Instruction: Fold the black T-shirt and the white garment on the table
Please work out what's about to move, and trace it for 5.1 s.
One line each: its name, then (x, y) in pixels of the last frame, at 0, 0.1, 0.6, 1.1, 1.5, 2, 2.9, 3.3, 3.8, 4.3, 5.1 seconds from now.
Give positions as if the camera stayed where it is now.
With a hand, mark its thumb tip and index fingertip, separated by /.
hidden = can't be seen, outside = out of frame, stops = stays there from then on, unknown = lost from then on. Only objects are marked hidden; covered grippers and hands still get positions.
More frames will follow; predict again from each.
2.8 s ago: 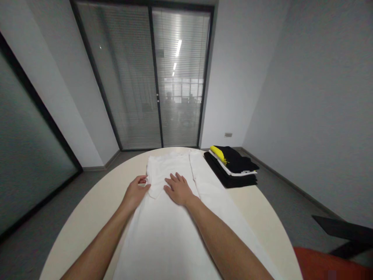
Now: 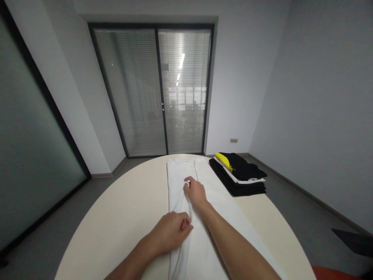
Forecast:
white garment: (201, 214) (201, 214) (200, 214) (187, 205) (183, 197) (187, 201) (187, 201) (188, 201) (188, 204) (191, 205) (192, 208)
left hand: (190, 226)/(190, 229) (189, 232)/(196, 234) (183, 220)/(184, 208) (168, 207)/(170, 200) (165, 237)/(160, 229) outside/(188, 239) (194, 279)/(199, 276) outside (162, 199)/(165, 193) (165, 200)/(167, 195) (188, 239)/(194, 233)
right hand: (187, 184)/(185, 181) (187, 185)/(186, 181) (181, 189)/(184, 179) (175, 179)/(180, 173) (175, 175)/(180, 170) (178, 177)/(180, 178) (186, 173)/(180, 173) (186, 176)/(184, 174) (181, 181)/(181, 182) (156, 279)/outside (196, 204)/(189, 205)

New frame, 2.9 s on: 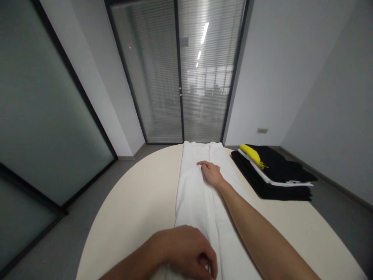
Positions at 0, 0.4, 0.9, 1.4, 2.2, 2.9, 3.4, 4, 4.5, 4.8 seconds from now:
white garment: (204, 196) (205, 196) (205, 199) (209, 202) (209, 205) (210, 202) (209, 201) (211, 202) (212, 204) (210, 200)
left hand: outside outside (177, 190)/(180, 184) (180, 191)/(182, 186) (204, 238)/(210, 233) (216, 271)/(218, 272) outside/(241, 255) (221, 267)/(229, 242) (215, 235)/(224, 224) (194, 202)/(197, 187)
right hand: (203, 165)/(197, 165) (203, 168)/(201, 166) (198, 173)/(198, 174) (168, 272)/(165, 271) (215, 202)/(206, 201) (211, 198)/(206, 200) (216, 203)/(205, 199) (219, 213)/(208, 216) (213, 200)/(205, 197) (203, 161)/(202, 162)

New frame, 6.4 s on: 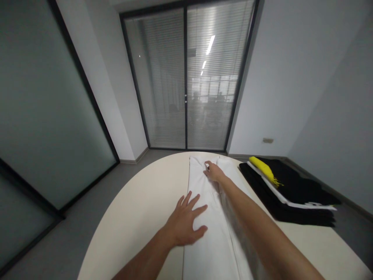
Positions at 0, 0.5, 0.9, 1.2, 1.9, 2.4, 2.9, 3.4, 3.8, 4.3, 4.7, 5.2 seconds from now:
white garment: (219, 213) (220, 218) (221, 219) (221, 222) (226, 227) (227, 229) (222, 223) (215, 212) (216, 218) (217, 224) (218, 227) (217, 230)
right hand: (205, 171)/(205, 163) (221, 175)/(222, 174) (215, 175)/(217, 174) (213, 188)/(220, 185) (223, 197)/(225, 199) (222, 203)/(217, 188) (212, 197)/(216, 183) (212, 186)/(212, 176) (224, 215)/(220, 204) (237, 247)/(230, 233) outside outside

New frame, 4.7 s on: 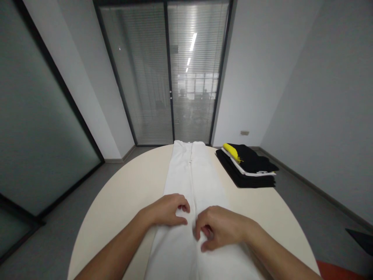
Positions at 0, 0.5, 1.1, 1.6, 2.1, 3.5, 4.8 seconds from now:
white garment: (194, 194) (193, 196) (193, 196) (193, 190) (194, 185) (195, 190) (198, 209)
left hand: (185, 224)/(188, 212) (185, 225)/(189, 218) (188, 219)/(189, 220) (182, 195)/(183, 194) (179, 188)/(179, 192) (179, 192)/(181, 190) (177, 187)/(176, 193)
right hand: (205, 253)/(198, 242) (209, 260)/(204, 259) (200, 275)/(199, 266) (200, 191)/(200, 196) (222, 222)/(214, 210) (211, 190)/(213, 191) (218, 186)/(217, 187)

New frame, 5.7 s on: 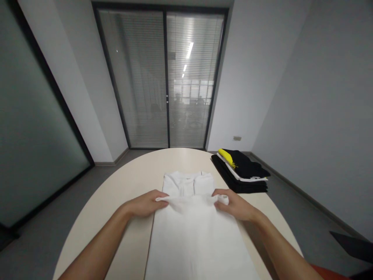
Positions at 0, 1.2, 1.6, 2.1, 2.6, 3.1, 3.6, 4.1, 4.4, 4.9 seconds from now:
white garment: (194, 224) (193, 227) (192, 227) (192, 221) (192, 218) (190, 213) (187, 210) (192, 215) (192, 212) (190, 210)
left hand: (171, 203)/(174, 208) (166, 215)/(172, 211) (174, 200)/(175, 197) (168, 191)/(167, 182) (168, 190)/(168, 188) (168, 174)/(170, 175) (168, 174)/(170, 172) (166, 188)/(163, 187) (168, 179)/(165, 179) (167, 173)/(167, 171)
right hand: (215, 203)/(212, 202) (202, 207)/(185, 186) (195, 199)/(191, 195) (193, 191)/(189, 183) (209, 189)/(211, 187) (187, 177)/(187, 179) (180, 179)/(180, 177) (212, 188)/(212, 186) (214, 184)/(212, 181) (208, 171)/(208, 170)

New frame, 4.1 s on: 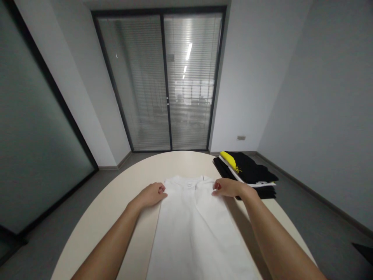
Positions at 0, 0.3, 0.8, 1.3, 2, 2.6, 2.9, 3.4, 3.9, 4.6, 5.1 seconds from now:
white garment: (195, 226) (194, 223) (193, 219) (194, 219) (194, 219) (190, 207) (188, 193) (187, 190) (191, 188) stops
left hand: (166, 196)/(163, 195) (167, 187)/(165, 186) (167, 179)/(167, 177) (165, 180)/(165, 176) (189, 204)/(186, 191) (188, 193)/(185, 182) (187, 182)/(184, 173) (174, 180)/(176, 176) (163, 206)/(162, 201) (164, 218)/(165, 205) (164, 213)/(165, 209)
right hand: (215, 194)/(216, 192) (218, 191)/(215, 187) (211, 176)/(211, 175) (211, 175)/(209, 171) (210, 178)/(208, 173) (191, 182)/(199, 174) (190, 174)/(196, 167) (190, 173)/(195, 165) (210, 187)/(212, 184) (228, 223)/(217, 198) (227, 220)/(224, 212)

